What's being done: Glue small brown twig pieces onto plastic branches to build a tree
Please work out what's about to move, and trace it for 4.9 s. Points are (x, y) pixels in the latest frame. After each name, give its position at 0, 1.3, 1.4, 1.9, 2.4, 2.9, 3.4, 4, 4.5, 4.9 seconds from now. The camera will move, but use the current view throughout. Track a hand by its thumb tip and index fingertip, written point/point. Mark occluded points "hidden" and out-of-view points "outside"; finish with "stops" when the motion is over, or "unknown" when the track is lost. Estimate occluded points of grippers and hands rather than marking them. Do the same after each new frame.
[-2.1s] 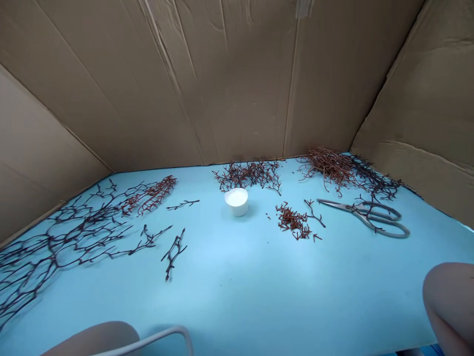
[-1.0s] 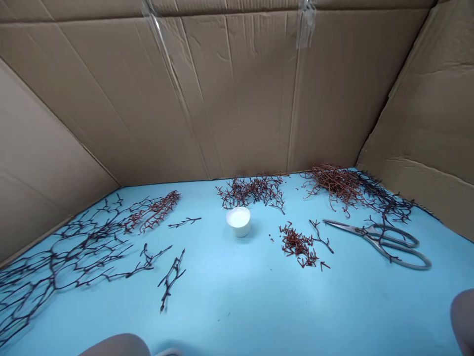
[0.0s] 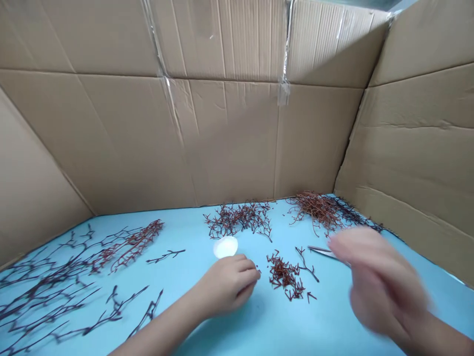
small dark forked plastic branch: (306, 265) (257, 246) (257, 244) (232, 223) (232, 230) (233, 234) (229, 238) (237, 227) (234, 232) (232, 228)
left hand: (255, 281)/(262, 287) (259, 254)/(259, 257) (257, 252)/(258, 254) (210, 215)/(212, 207) (215, 219)/(217, 221) (216, 224)/(215, 233) (215, 226)/(212, 234) (229, 228)/(231, 232) stops
right hand: (358, 269)/(334, 258) (262, 266)/(262, 259) (261, 262)/(260, 262) (248, 227)/(246, 227) (249, 230)/(246, 231) (248, 230)/(247, 232) (242, 235)/(240, 236) (247, 225)/(244, 231) (244, 237)/(242, 243) (271, 259)/(269, 259)

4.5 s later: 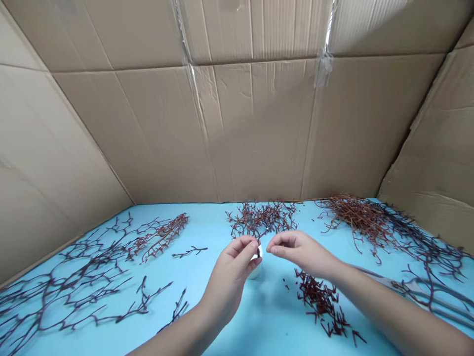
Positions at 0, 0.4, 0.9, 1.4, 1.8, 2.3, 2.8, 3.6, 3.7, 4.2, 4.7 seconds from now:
small brown twig piece: hidden (298, 265) (282, 235) (281, 235) (281, 236) (280, 238) (280, 239) hidden hidden hidden hidden
left hand: (257, 241)/(258, 248) (255, 236)/(256, 246) (262, 244)/(264, 249) (263, 246)/(264, 250) (264, 247)/(265, 249) (264, 247)/(266, 250) (266, 248)/(267, 253) (259, 245)/(261, 246) (262, 248)/(264, 252) (232, 229)/(237, 225) (237, 226)/(241, 232)
right hand: (271, 248)/(268, 254) (302, 276)/(298, 275) (287, 237)/(283, 242) (286, 236)/(283, 242) (284, 238)/(283, 243) (284, 240)/(282, 246) (283, 239)/(283, 247) (264, 264)/(262, 261) (262, 262)/(260, 266) (271, 247)/(269, 246) (275, 241)/(271, 240)

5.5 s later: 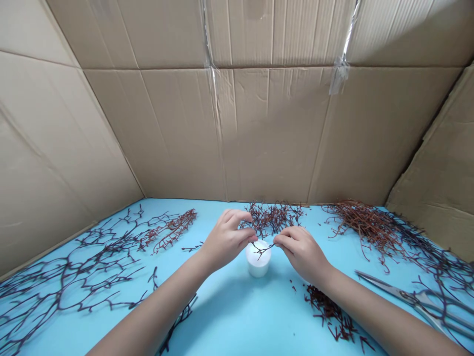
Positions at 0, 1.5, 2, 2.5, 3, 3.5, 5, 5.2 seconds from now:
small dark forked plastic branch: (262, 249) (259, 244) (276, 227) (281, 226) (276, 225) (279, 231) (290, 239) (291, 241)
small brown twig piece: hidden hidden hidden hidden (306, 268) (291, 239) (301, 235) (300, 236)
left hand: (255, 236)/(255, 238) (248, 227)/(248, 229) (260, 230)/(265, 230) (287, 233)/(287, 238) (276, 229)/(272, 237) (280, 231)/(275, 244) (287, 241)/(283, 254) (289, 245)/(283, 255)
right hand: (280, 242)/(274, 246) (275, 242)/(271, 245) (288, 232)/(285, 239) (291, 240)/(286, 251) (309, 270)/(310, 269) (298, 241)/(295, 246) (305, 237)/(301, 244) (304, 238)/(302, 245)

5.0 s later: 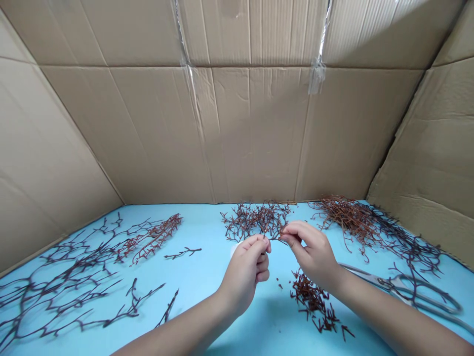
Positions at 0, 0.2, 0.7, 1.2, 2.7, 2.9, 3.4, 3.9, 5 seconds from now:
left hand: (269, 241)/(265, 253) (270, 244)/(265, 255) (271, 243)/(267, 254) (274, 241)/(273, 254) (275, 246)/(271, 256) (274, 247)/(270, 257) (274, 248)/(271, 258) (267, 241)/(259, 255) (276, 248)/(278, 263)
right hand: (285, 235)/(281, 242) (285, 236)/(283, 244) (285, 239)/(283, 245) (287, 243)/(284, 249) (286, 249)/(282, 254) (287, 248)/(282, 253) (285, 250)/(280, 254) (286, 245)/(279, 239) (261, 262)/(262, 265)

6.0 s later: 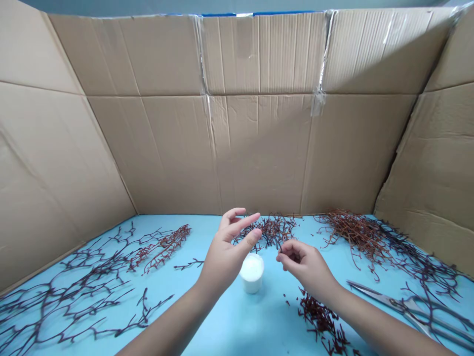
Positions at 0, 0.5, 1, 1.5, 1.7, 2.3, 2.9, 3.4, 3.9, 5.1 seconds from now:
small dark forked plastic branch: (273, 240) (270, 248) (254, 255) (246, 266) (246, 268) (261, 233) (276, 242) (292, 277) (288, 270) (285, 266)
left hand: (258, 230)/(261, 218) (260, 236)/(266, 240) (243, 238)/(246, 245) (243, 246)/(245, 255) (244, 249)/(247, 258) (241, 215)/(244, 213) (275, 249)/(277, 255) (297, 289)/(297, 299) (296, 284)/(292, 290) (290, 274)/(287, 283)
right hand: (279, 257)/(280, 259) (280, 256)/(280, 261) (274, 261)/(264, 264) (260, 270)/(261, 278) (258, 272)/(260, 280) (280, 237)/(277, 241) (276, 253)/(274, 263) (310, 267)/(301, 265) (303, 273)/(297, 278) (296, 267)/(296, 272)

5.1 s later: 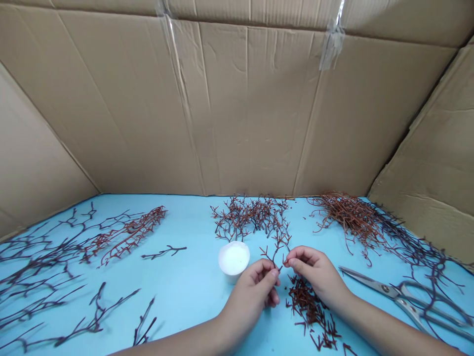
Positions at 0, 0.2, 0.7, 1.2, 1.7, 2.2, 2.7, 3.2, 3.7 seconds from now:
right hand: (288, 260)/(287, 263) (287, 261)/(286, 265) (290, 265)/(289, 271) (289, 273)/(289, 265) (291, 274)/(290, 269) (290, 271)/(286, 275) (290, 272)/(286, 276) stops

